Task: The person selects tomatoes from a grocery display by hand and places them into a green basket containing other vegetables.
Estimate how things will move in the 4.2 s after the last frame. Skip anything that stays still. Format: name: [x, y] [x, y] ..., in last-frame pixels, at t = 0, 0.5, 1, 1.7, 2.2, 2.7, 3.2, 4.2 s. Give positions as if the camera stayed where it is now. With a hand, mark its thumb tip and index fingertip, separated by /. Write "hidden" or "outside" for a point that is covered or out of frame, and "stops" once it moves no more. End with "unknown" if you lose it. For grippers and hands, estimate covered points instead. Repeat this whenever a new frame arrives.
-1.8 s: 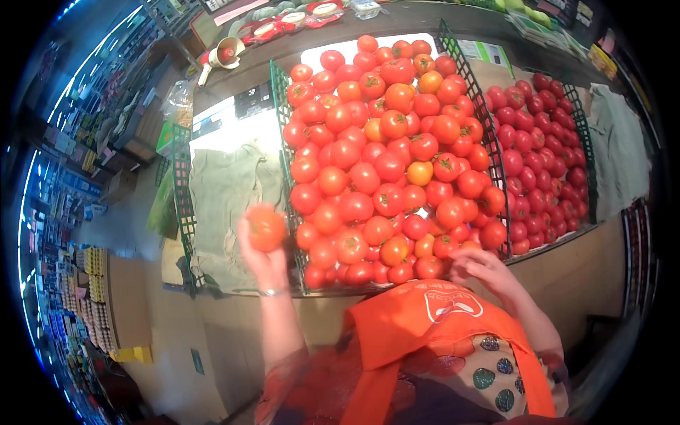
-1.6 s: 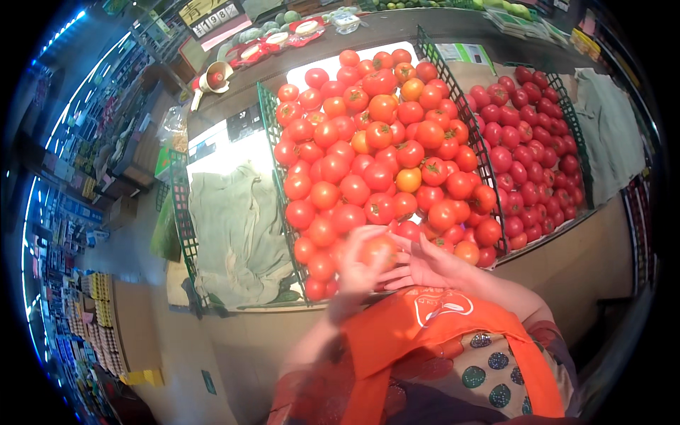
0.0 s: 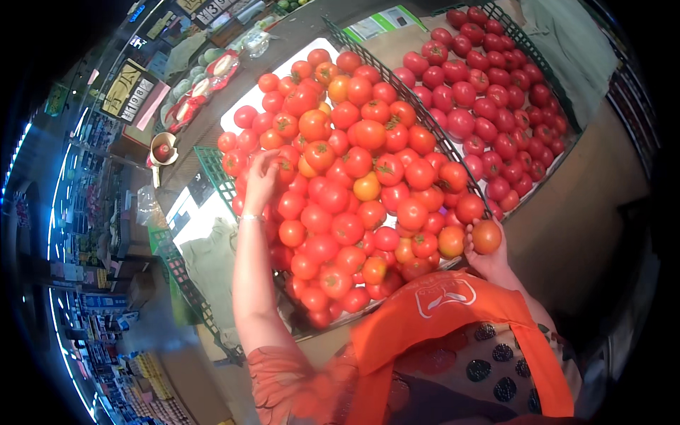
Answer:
smooth orange-red tomato: [486, 236] [487, 236] [487, 236] [484, 238] [484, 238] [483, 238] [480, 238] [458, 242]
round red tomato: hidden [338, 193] [258, 154] [273, 159] [273, 159] [273, 159] hidden hidden
round red tomato: [386, 239] [386, 239] [386, 239] [390, 232] [394, 226] [390, 214] hidden hidden
left hand: [277, 166]/[279, 153] [344, 204]/[336, 179] [270, 156]/[252, 141] [381, 244]/[393, 224] [387, 228]/[390, 212] [386, 223]/[389, 201] [422, 191]/[430, 164] [430, 193]/[417, 171]

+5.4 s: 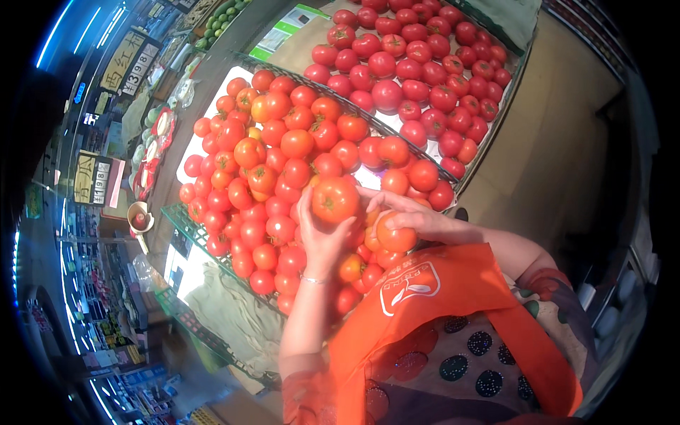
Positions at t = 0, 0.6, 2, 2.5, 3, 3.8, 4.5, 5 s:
smooth orange-red tomato: [395, 233] [384, 242] [379, 244] [423, 223] [443, 223] [446, 220] [451, 215] [450, 214]
large red tomato with stem scar: [335, 199] [320, 205] [340, 219] [392, 192] [421, 193] stops
left hand: [353, 217]/[313, 188] [308, 215]/[310, 194] [350, 244]/[323, 200] [309, 158]/[291, 138] [213, 145]/[190, 136] [206, 118]/[197, 114] [272, 78]/[264, 76] [222, 88]/[238, 74]
right hand: [392, 224]/[371, 215] [379, 235]/[347, 216] [358, 222]/[348, 202] [410, 190]/[391, 212] [439, 192]/[418, 208] [440, 189]/[415, 210] [443, 182]/[428, 212] [443, 186]/[427, 215]

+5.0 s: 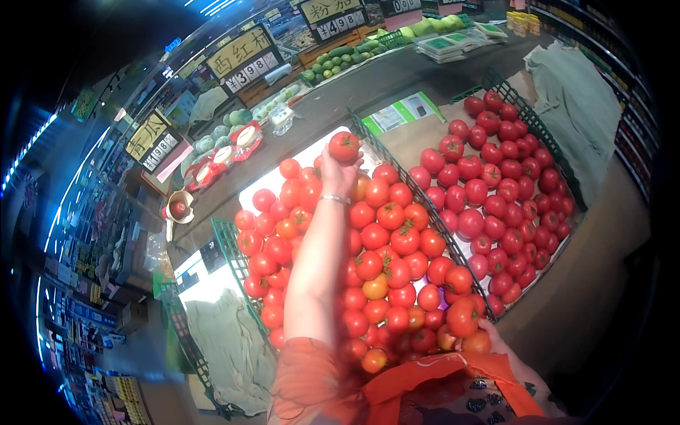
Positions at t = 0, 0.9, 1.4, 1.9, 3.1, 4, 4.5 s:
smooth orange-red tomato: [476, 342] [480, 342] [485, 333] [484, 339] [481, 356] stops
large red tomato with stem scar: [463, 317] [469, 312] [474, 302] [474, 307] [475, 325] stops
glossy red tomato: hidden hidden hidden [327, 333] [431, 315] [445, 312] [445, 312]
left hand: [327, 141]/[347, 136] [268, 208]/[278, 196] [279, 356]/[271, 345] [329, 343]/[323, 320] [422, 326]/[414, 303] [304, 322]/[296, 311] [301, 341]/[289, 324]
right hand: [480, 317]/[456, 337] [484, 313]/[453, 326] [490, 303]/[465, 303] [490, 311]/[465, 309] [489, 331]/[463, 336] [491, 326]/[466, 325] [491, 327]/[465, 325]

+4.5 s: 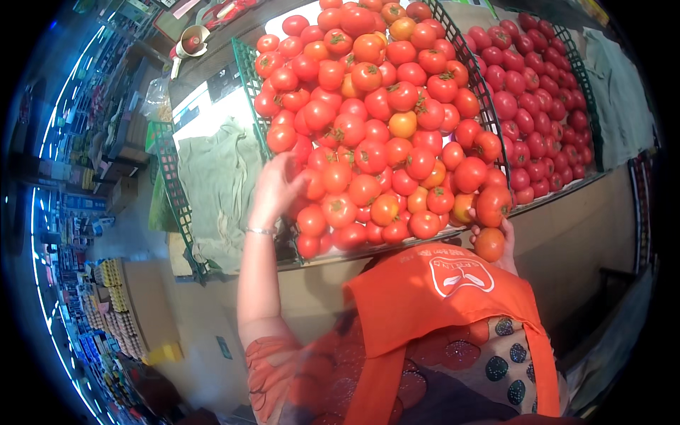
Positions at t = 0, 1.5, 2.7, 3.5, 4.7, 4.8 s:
smooth orange-red tomato: [489, 243] [493, 240] [518, 307] [519, 303] [514, 298] [514, 298]
large red tomato with stem scar: [492, 205] [496, 202] [526, 277] [529, 274] [523, 267] [522, 267]
bright red tomato: [424, 224] [424, 224] [416, 216] [374, 199] [367, 155] [367, 155]
left hand: [305, 176]/[295, 155] [300, 212]/[291, 189] [427, 230]/[419, 209] [365, 195]/[394, 197] [391, 231]/[400, 222] [389, 231]/[400, 222]
right hand: [506, 216]/[479, 206] [507, 213]/[483, 204] [531, 292]/[507, 282] [533, 287]/[510, 279] [526, 280]/[504, 272] [526, 280]/[503, 272]

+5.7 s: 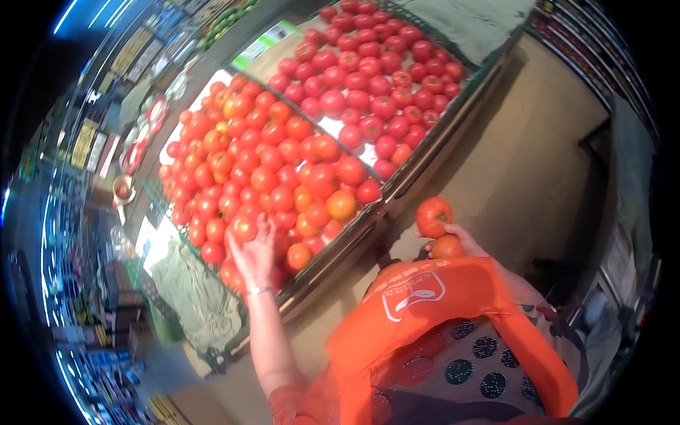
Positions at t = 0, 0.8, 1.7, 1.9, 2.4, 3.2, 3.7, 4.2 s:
smooth orange-red tomato: [446, 249] [438, 258] [352, 346] [339, 381] outside outside outside outside
large red tomato with stem scar: [433, 217] [411, 231] [324, 331] [316, 370] outside outside outside outside
dark gray rag: hidden hidden [205, 358] [205, 358] [205, 358] [218, 343] [223, 322] [232, 381]
small knife: hidden hidden hidden [195, 349] [195, 349] [198, 324] [201, 311] [211, 378]
left hand: [226, 232]/[252, 217] [403, 260]/[386, 210] [322, 345]/[333, 323] [319, 379]/[324, 360] outside/[327, 423] outside outside outside
right hand: [446, 223]/[421, 231] [436, 244]/[417, 244] [352, 354]/[337, 353] [337, 388]/[327, 388] [280, 381]/[280, 377] [214, 345]/[206, 334] [212, 321]/[208, 309] [220, 378]/[223, 377]

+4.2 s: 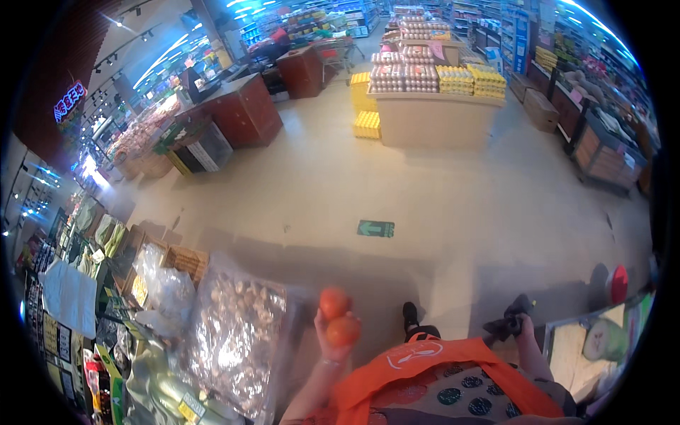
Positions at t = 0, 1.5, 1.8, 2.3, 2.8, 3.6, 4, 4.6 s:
smooth orange-red tomato: [342, 331] [220, 193] [208, 189] [195, 175] [187, 165] [168, 153] [166, 154] [154, 164]
large red tomato with stem scar: [335, 303] [209, 191] [199, 189] [189, 176] [182, 166] [165, 153] [164, 154] [153, 163]
dark gray rag: [504, 324] [309, 167] [251, 150] [233, 126] [222, 110] [235, 102] [234, 100] [221, 116]
small knife: [530, 305] hidden [247, 138] [229, 117] [220, 100] [228, 92] [225, 92] [220, 93]
left hand: [316, 313]/[336, 299] [203, 195]/[210, 192] [194, 192]/[200, 190] unknown
right hand: [519, 315]/[515, 314] [307, 167]/[309, 171] [254, 148]/[255, 147] [235, 125]/[237, 122] [223, 107]/[225, 103] [233, 96]/[234, 94] [231, 94]/[232, 92] [220, 109]/[221, 108]

